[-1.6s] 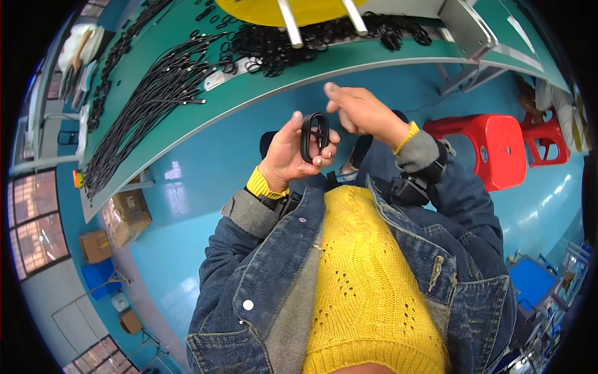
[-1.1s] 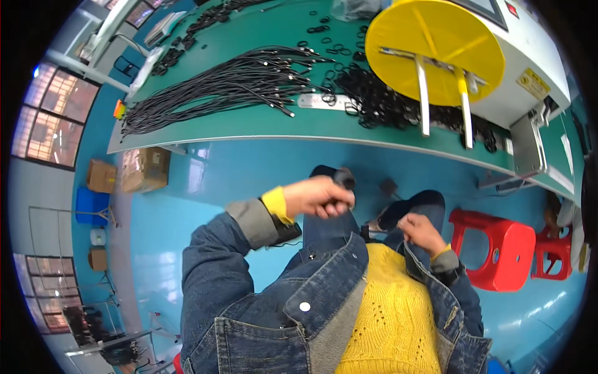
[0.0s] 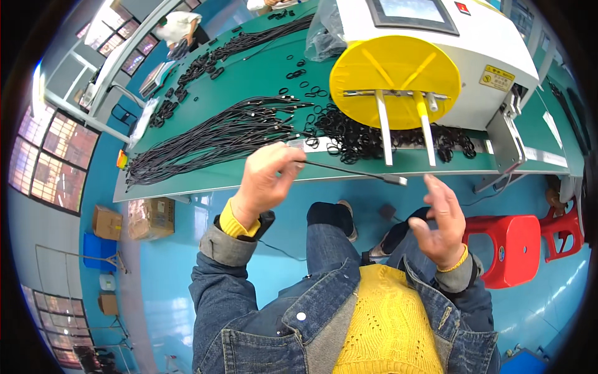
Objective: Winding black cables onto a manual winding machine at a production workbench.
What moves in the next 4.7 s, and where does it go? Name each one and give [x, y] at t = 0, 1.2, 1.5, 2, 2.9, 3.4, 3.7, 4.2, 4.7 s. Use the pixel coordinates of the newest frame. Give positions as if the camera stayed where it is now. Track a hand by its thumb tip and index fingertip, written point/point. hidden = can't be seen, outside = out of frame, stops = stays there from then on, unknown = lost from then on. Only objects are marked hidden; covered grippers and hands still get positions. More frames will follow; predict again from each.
black cable: [313, 165] [378, 103] [368, 101] [394, 114] [405, 122] [406, 122] [411, 131] [411, 183] [383, 219]
left hand: [297, 163]/[298, 157] [370, 110]/[372, 102] [361, 111]/[360, 98] [362, 129]/[362, 113] [399, 134]/[397, 100] [401, 135]/[392, 97] [405, 143]/[402, 123] [406, 194]/[402, 180] [384, 219]/[375, 209]
right hand: [422, 206]/[424, 187] [437, 148]/[439, 148] [431, 182]/[432, 182] [426, 191]/[428, 191] [416, 141]/[436, 114] [405, 149]/[424, 104] [407, 141]/[428, 116] [407, 186]/[424, 175] [389, 212]/[396, 203]

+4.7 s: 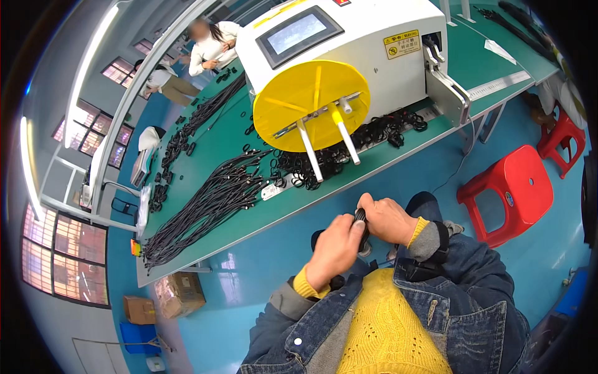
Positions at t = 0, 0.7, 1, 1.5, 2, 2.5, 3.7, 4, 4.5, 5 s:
black cable: [360, 224] [359, 237] [360, 247] [356, 243] [353, 237] [343, 235] [324, 168] [317, 167] [314, 179] [320, 194]
black elastic band: hidden hidden hidden hidden hidden hidden hidden [349, 156] [350, 169] [342, 212]
left hand: [358, 224]/[349, 219] [375, 235]/[375, 232] [374, 241]/[374, 252] [366, 239]/[370, 252] [365, 249]/[363, 252] [358, 237]/[355, 241] [340, 167]/[340, 168] [331, 166]/[332, 170] [332, 177]/[330, 167] [338, 192]/[340, 196]
right hand: [364, 216]/[367, 206] [363, 235]/[363, 219] [370, 237]/[369, 224] [363, 236]/[362, 236] [359, 235]/[353, 230] [354, 180]/[351, 171] [347, 163]/[348, 160] [352, 154]/[353, 154] [354, 168]/[355, 170] [352, 217]/[347, 219]

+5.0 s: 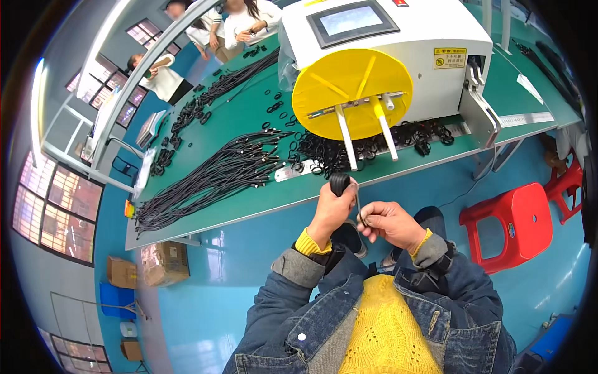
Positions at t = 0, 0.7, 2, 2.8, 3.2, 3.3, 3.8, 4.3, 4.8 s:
black cable: [339, 185] [370, 216] [362, 232] [360, 230] [358, 232] [359, 231] [261, 168] [194, 126] [194, 126]
black elastic band: [360, 208] [368, 227] hidden hidden hidden hidden hidden hidden hidden
left hand: [358, 187]/[359, 191] [382, 230]/[380, 224] [354, 210]/[375, 228] [360, 212]/[365, 235] [360, 232]/[364, 240] [365, 243]/[366, 242] [373, 247]/[367, 243] [215, 143]/[213, 138] [245, 147]/[242, 132]
right hand: [369, 214]/[363, 215] [375, 222]/[358, 196] [370, 223]/[372, 214] [368, 222]/[371, 218] [367, 227]/[366, 220] [365, 230]/[365, 221] [353, 230]/[365, 226] [365, 249]/[371, 254] [377, 251]/[378, 253]

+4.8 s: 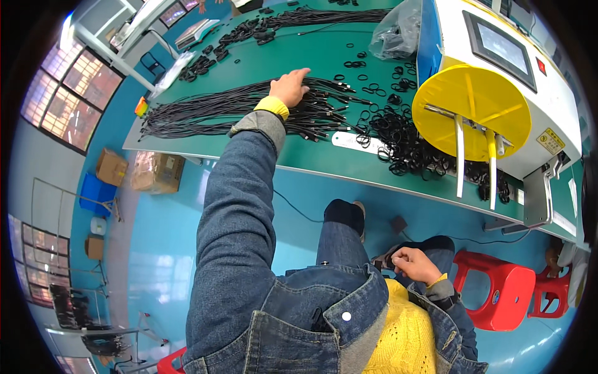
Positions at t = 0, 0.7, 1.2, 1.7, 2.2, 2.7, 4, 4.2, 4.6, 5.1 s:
black cable: hidden [280, 57] [405, 211] [475, 161] [467, 132] [462, 120] [466, 149] [474, 153] [480, 157] [475, 153]
left hand: [306, 89]/[310, 72] [280, 63]/[282, 56] [377, 182]/[395, 174] [454, 158]/[458, 149] [450, 128]/[448, 129] [450, 124]/[449, 119] [431, 156]/[440, 139] [446, 166]/[454, 148] [476, 175]/[479, 158] [468, 164]/[468, 132]
right hand: [394, 260]/[393, 261] [396, 260]/[395, 259] [451, 236]/[470, 214] [496, 198]/[511, 189] [491, 162]/[498, 159] [486, 148]/[488, 150] [452, 235]/[450, 237] [453, 233]/[451, 235] [479, 196]/[486, 190] [475, 181]/[500, 145]

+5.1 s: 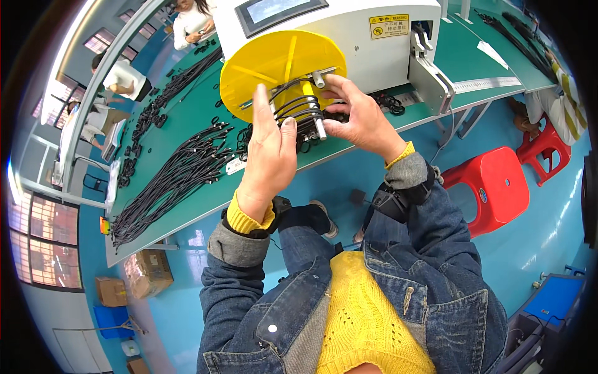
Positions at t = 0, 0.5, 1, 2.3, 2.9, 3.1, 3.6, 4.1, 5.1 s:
black cable: [297, 107] [305, 111] [309, 111] [326, 219] [329, 219] [333, 213] [330, 206] [330, 200] [307, 192]
black elastic band: hidden hidden hidden hidden hidden hidden hidden [390, 104] [330, 199]
left hand: [291, 121]/[275, 98] [299, 122]/[289, 99] [306, 121]/[296, 119] [341, 230]/[338, 233] [338, 232]/[337, 234] [341, 229]/[341, 230] [342, 217]/[342, 213] [343, 209]/[344, 207] [324, 196]/[326, 189]
right hand: [320, 125]/[327, 78] [316, 129]/[319, 91] [310, 120]/[319, 106] [329, 215]/[328, 208] [333, 216]/[332, 207] [344, 214]/[338, 203] [380, 124]/[382, 122] [389, 103]/[390, 100] [333, 197]/[333, 201]

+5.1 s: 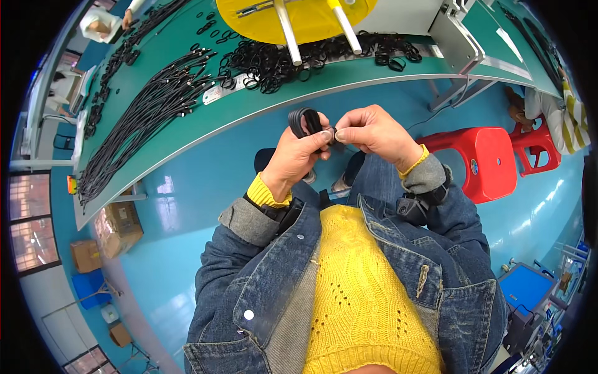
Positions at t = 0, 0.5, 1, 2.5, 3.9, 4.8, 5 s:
black cable: [306, 125] [311, 140] [323, 154] [307, 160] hidden hidden hidden
black cable: hidden hidden hidden hidden [143, 84] [311, 13] [304, 5]
black elastic band: [334, 136] [354, 128] [325, 162] hidden hidden hidden hidden
left hand: [327, 131]/[328, 124] [328, 150]/[329, 145] [334, 170]/[336, 167] [316, 150]/[325, 162] [143, 95]/[140, 90] [280, 21]/[279, 9] [278, 17]/[277, 8]
right hand: [338, 134]/[337, 139] [349, 136]/[339, 130] [334, 160]/[326, 147] [316, 130]/[326, 148] [351, 149]/[350, 153] [362, 29]/[365, 19] [348, 15]/[353, 9]

